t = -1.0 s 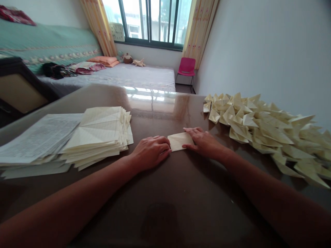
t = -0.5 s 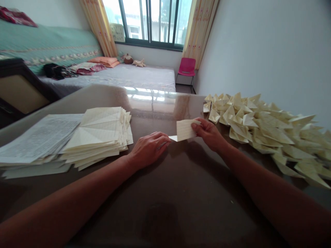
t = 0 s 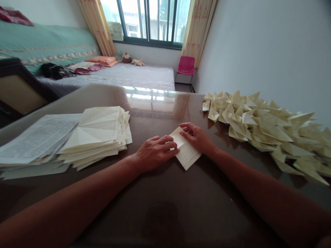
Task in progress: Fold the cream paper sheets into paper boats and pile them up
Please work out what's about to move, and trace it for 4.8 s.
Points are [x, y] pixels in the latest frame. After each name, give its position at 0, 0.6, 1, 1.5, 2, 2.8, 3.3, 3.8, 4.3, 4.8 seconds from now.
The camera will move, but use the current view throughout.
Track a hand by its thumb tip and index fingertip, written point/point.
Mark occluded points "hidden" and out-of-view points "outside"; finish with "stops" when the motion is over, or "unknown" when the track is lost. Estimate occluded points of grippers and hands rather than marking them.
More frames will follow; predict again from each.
cream folded paper sheet: [185, 148] [174, 142] [172, 140] [172, 140] [172, 140] [172, 139] [176, 140] [173, 139] [174, 139] [171, 141]
left hand: [173, 153]/[179, 151] [172, 155]/[172, 154] [168, 155]/[169, 155] [168, 154]/[166, 155] [169, 156]/[173, 153] [169, 156]/[178, 151] [168, 155]/[178, 151] [162, 147]/[167, 144] [166, 154]/[172, 143] [165, 156]/[169, 150]
right hand: [181, 132]/[180, 127] [184, 154]/[181, 154] [180, 145]/[185, 150] [180, 145]/[186, 148] [180, 144]/[186, 148] [180, 144]/[186, 146] [187, 146]/[193, 144] [185, 152]/[183, 152] [186, 142]/[186, 144] [184, 144]/[178, 146]

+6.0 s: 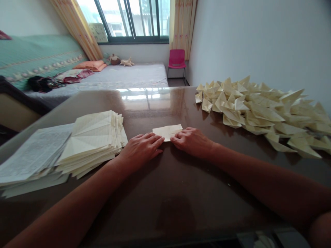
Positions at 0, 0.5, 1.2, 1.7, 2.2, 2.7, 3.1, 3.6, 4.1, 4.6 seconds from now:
cream folded paper sheet: [168, 133] [171, 147] [168, 145] [169, 144] [170, 141] [171, 140] [171, 141] [172, 144] [174, 151] [173, 149]
left hand: [162, 150]/[165, 140] [170, 163]/[174, 163] [165, 149]/[162, 151] [165, 148]/[164, 147] [175, 160]/[175, 143] [175, 172]/[176, 147] [169, 162]/[178, 146] [165, 157]/[173, 154] [169, 163]/[172, 151] [164, 152]/[165, 150]
right hand: [176, 143]/[175, 143] [181, 151]/[177, 153] [174, 150]/[181, 152] [173, 152]/[179, 149] [175, 148]/[177, 146] [179, 152]/[181, 149] [181, 153]/[181, 150] [175, 141]/[171, 129] [180, 149]/[174, 136] [180, 152]/[175, 145]

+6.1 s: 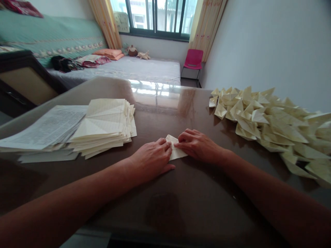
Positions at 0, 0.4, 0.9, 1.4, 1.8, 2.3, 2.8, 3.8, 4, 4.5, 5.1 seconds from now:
left hand: [175, 165]/[171, 150] [167, 155]/[170, 152] [171, 158]/[169, 154] [172, 156]/[170, 153] [167, 146]/[162, 150] [163, 143]/[165, 139] [156, 156]/[159, 156] [164, 155]/[170, 151] [159, 156]/[161, 155] [158, 154]/[155, 158] [164, 149]/[158, 152]
right hand: [181, 149]/[176, 148] [178, 160]/[177, 149] [180, 155]/[179, 151] [182, 152]/[177, 150] [182, 143]/[183, 146] [181, 140]/[185, 141] [181, 139]/[185, 140] [186, 155]/[181, 150] [191, 153]/[188, 152] [184, 143]/[186, 142] [184, 147]/[187, 145]

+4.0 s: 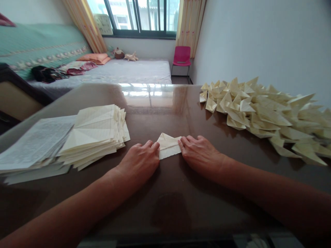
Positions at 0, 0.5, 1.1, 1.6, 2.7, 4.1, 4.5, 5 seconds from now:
cream folded paper sheet: [169, 146] [167, 146] [169, 147] [182, 120] [167, 137] stops
left hand: [154, 157]/[156, 156] [152, 156]/[150, 160] [159, 150]/[153, 153] [165, 145]/[163, 140] [161, 148]/[161, 148] [160, 139]/[163, 134] [168, 149]/[174, 143] [162, 148]/[169, 143]
right hand: [185, 150]/[183, 149] [178, 142]/[180, 140] [178, 145]/[181, 142] [185, 124]/[180, 123] [175, 143]/[172, 143] [180, 135]/[180, 136] [180, 134]/[181, 135] [179, 138]/[175, 137]

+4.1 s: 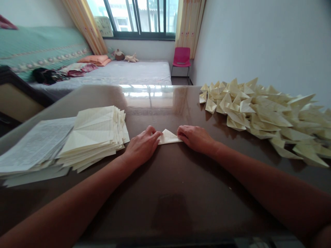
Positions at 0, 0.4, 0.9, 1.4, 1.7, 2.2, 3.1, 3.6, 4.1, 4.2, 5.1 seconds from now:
left hand: [159, 140]/[162, 135] [168, 151]/[174, 145] [162, 150]/[169, 144] [163, 146]/[167, 143] [165, 144]/[172, 133] [164, 147]/[173, 142] [163, 145]/[169, 138] [163, 146]/[170, 142] [171, 140]/[171, 138] [172, 138]/[177, 130] [173, 138]/[173, 137]
right hand: [180, 136]/[180, 137] [180, 135]/[181, 136] [179, 139]/[175, 138] [184, 135]/[185, 134] [182, 141]/[184, 140] [184, 134]/[184, 134] [182, 145]/[180, 142] [179, 137]/[179, 136] stops

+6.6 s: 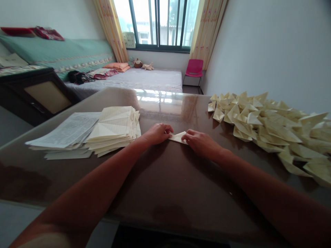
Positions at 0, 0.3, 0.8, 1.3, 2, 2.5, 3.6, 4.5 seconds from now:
cream folded paper sheet: [180, 138] [179, 137] [178, 138] [178, 139] [178, 139] [181, 137] [188, 135] [182, 126]
left hand: [171, 136]/[173, 135] [171, 140]/[175, 133] [172, 137]/[171, 138] [168, 140]/[171, 142] [173, 140]/[171, 142] [176, 138]/[172, 136] [179, 133]/[177, 136] [176, 126]/[171, 131]
right hand: [187, 140]/[184, 140] [183, 141]/[178, 133] [181, 144]/[181, 143] [181, 143]/[181, 143] [181, 142]/[182, 142] [182, 139]/[184, 126] [185, 132]/[189, 131] [189, 128]/[188, 134]

